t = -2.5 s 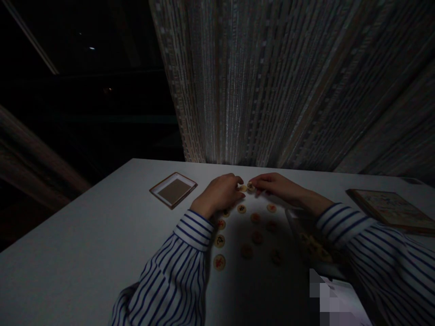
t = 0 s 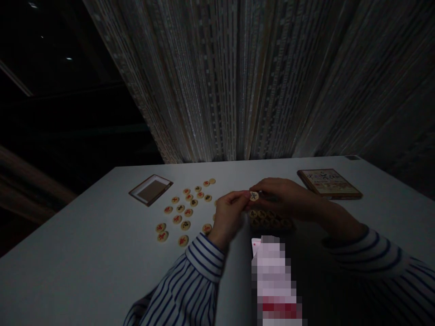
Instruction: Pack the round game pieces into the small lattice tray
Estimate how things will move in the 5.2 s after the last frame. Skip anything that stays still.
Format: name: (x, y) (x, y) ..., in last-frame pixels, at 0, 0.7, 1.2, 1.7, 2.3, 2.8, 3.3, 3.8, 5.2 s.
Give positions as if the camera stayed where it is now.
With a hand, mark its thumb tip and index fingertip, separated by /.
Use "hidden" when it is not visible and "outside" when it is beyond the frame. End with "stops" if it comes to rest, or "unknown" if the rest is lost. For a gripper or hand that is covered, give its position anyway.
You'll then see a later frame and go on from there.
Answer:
round wooden game piece with black character: (254, 196) (273, 194) (277, 201) (277, 203) stops
left hand: (251, 194)/(252, 193) (253, 216)/(256, 215) (254, 220)/(256, 220) (253, 220)/(255, 220) (256, 222)/(256, 224) (257, 222)/(257, 222) (257, 222)/(257, 222) (257, 222)/(257, 224) (257, 231)/(253, 239)
right hand: (255, 203)/(247, 194) (273, 197)/(269, 195) (277, 203)/(274, 204) (277, 202)/(277, 206) (281, 202)/(275, 205) (282, 203)/(275, 205) (284, 205)/(273, 207) (281, 203)/(273, 202) (297, 224)/(296, 229)

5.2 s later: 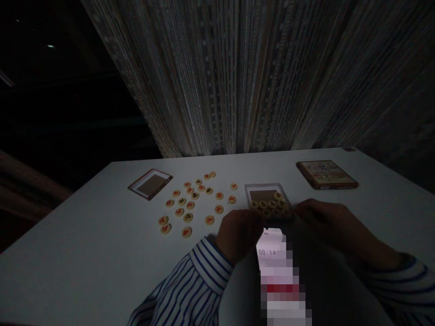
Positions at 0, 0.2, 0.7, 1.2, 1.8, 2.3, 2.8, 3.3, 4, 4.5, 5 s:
round wooden game piece with black character: (199, 182) (199, 182) (199, 182) (199, 182) (199, 182) (199, 182) (199, 182) (199, 182) (197, 181) (196, 171) (203, 167)
left hand: (260, 220)/(256, 228) (262, 223)/(258, 229) (262, 223)/(261, 223) (264, 224)/(261, 228) (257, 227)/(257, 229) (181, 174)/(183, 177) (185, 169)/(190, 167) (184, 176)/(191, 174) (181, 175)/(188, 172) (185, 165)/(190, 159) (198, 167)/(203, 161)
right hand: (299, 212)/(297, 217) (295, 216)/(294, 221) (293, 217)/(294, 224) (294, 212)/(301, 221) (301, 202)/(299, 202) (284, 171)/(280, 170) (217, 172)/(215, 171) (199, 179)/(198, 178) (195, 181)/(196, 180) (194, 172)/(194, 169) (200, 171)/(199, 167)

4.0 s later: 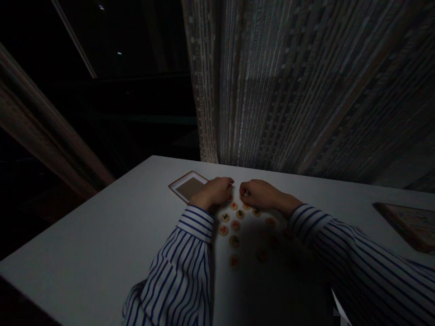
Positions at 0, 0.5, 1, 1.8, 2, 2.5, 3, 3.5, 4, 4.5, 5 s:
round wooden game piece with black character: (242, 197) (249, 186) (265, 186) (311, 192) (334, 193) (370, 194) (367, 203) (372, 202) (379, 202) (380, 201) (376, 202)
left hand: (230, 186)/(234, 183) (240, 178)/(243, 171) (267, 187)/(268, 179) (328, 194)/(321, 184) (354, 194)/(347, 186) (391, 198)/(385, 189) (380, 203)/(379, 194) (384, 205)/(381, 193) (394, 211)/(383, 195) (401, 214)/(389, 198) (392, 210)/(391, 198)
right hand: (244, 197)/(242, 195) (251, 189)/(250, 184) (268, 192)/(265, 186) (398, 199)/(390, 188) (434, 201)/(417, 189) outside/(432, 200) (409, 216)/(394, 208) (400, 218)/(384, 203) (405, 218)/(382, 202) (406, 219)/(389, 203) (411, 219)/(394, 203)

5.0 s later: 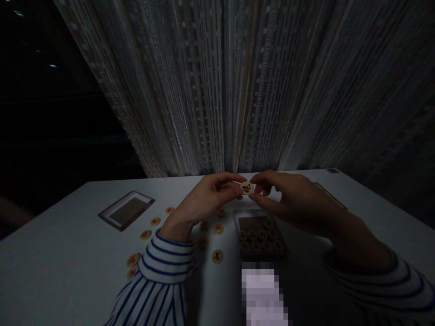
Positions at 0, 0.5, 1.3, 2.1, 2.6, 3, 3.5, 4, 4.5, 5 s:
round wooden game piece with black character: (247, 188) (249, 187) (247, 187) (249, 188) (248, 189) (250, 191) (250, 195) (254, 201) (260, 213) (258, 221)
left hand: (244, 192)/(247, 184) (245, 190)/(247, 182) (244, 189)/(248, 183) (245, 192)/(247, 184) (246, 190)/(250, 185) (246, 192)/(249, 187) (247, 194)/(249, 191) (235, 197)/(238, 193) (234, 208)/(238, 209) (234, 213)/(236, 218)
right hand: (255, 196)/(251, 187) (254, 194)/(249, 186) (252, 195)/(252, 190) (251, 196)/(251, 187) (253, 197)/(250, 186) (253, 199)/(248, 189) (252, 202)/(248, 193) (256, 204)/(254, 199) (265, 214)/(261, 215) (261, 221)/(260, 221)

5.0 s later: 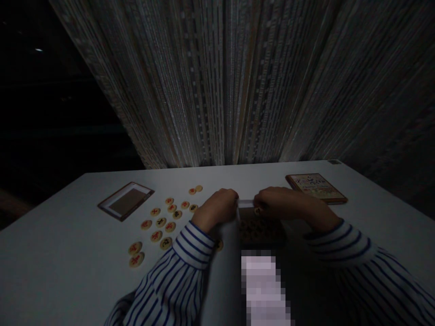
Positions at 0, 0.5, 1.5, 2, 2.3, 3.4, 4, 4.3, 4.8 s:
left hand: (234, 204)/(236, 208) (233, 206)/(236, 211) (231, 208)/(236, 211) (231, 209)/(235, 211) (231, 209)/(236, 211) (231, 210)/(234, 212) (234, 209)/(236, 214) (234, 232)/(235, 238) (239, 253)/(243, 251)
right hand: (261, 211)/(259, 211) (261, 212)/(260, 213) (266, 212)/(257, 214) (268, 209)/(261, 211) (272, 210)/(266, 214) (274, 210)/(266, 212) (280, 208)/(273, 207) (283, 224)/(277, 217) (285, 229)/(277, 220)

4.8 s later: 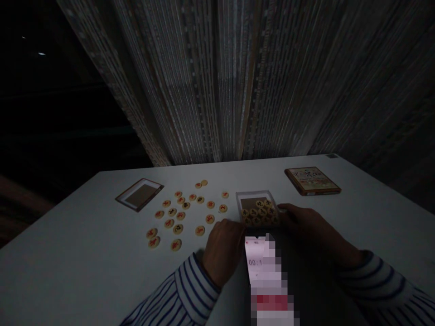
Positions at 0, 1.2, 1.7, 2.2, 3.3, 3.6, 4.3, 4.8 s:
left hand: (242, 234)/(245, 233) (247, 234)/(247, 230) (239, 231)/(240, 224) (188, 220)/(190, 214) (176, 234)/(179, 224) (175, 232)/(178, 223) (172, 225)/(172, 214) (178, 226)/(177, 214)
right hand: (283, 214)/(275, 207) (275, 216)/(272, 208) (273, 215)/(270, 207) (246, 202)/(243, 196) (204, 209)/(201, 205) (204, 210)/(201, 206) (205, 208)/(201, 204) (219, 212)/(215, 206)

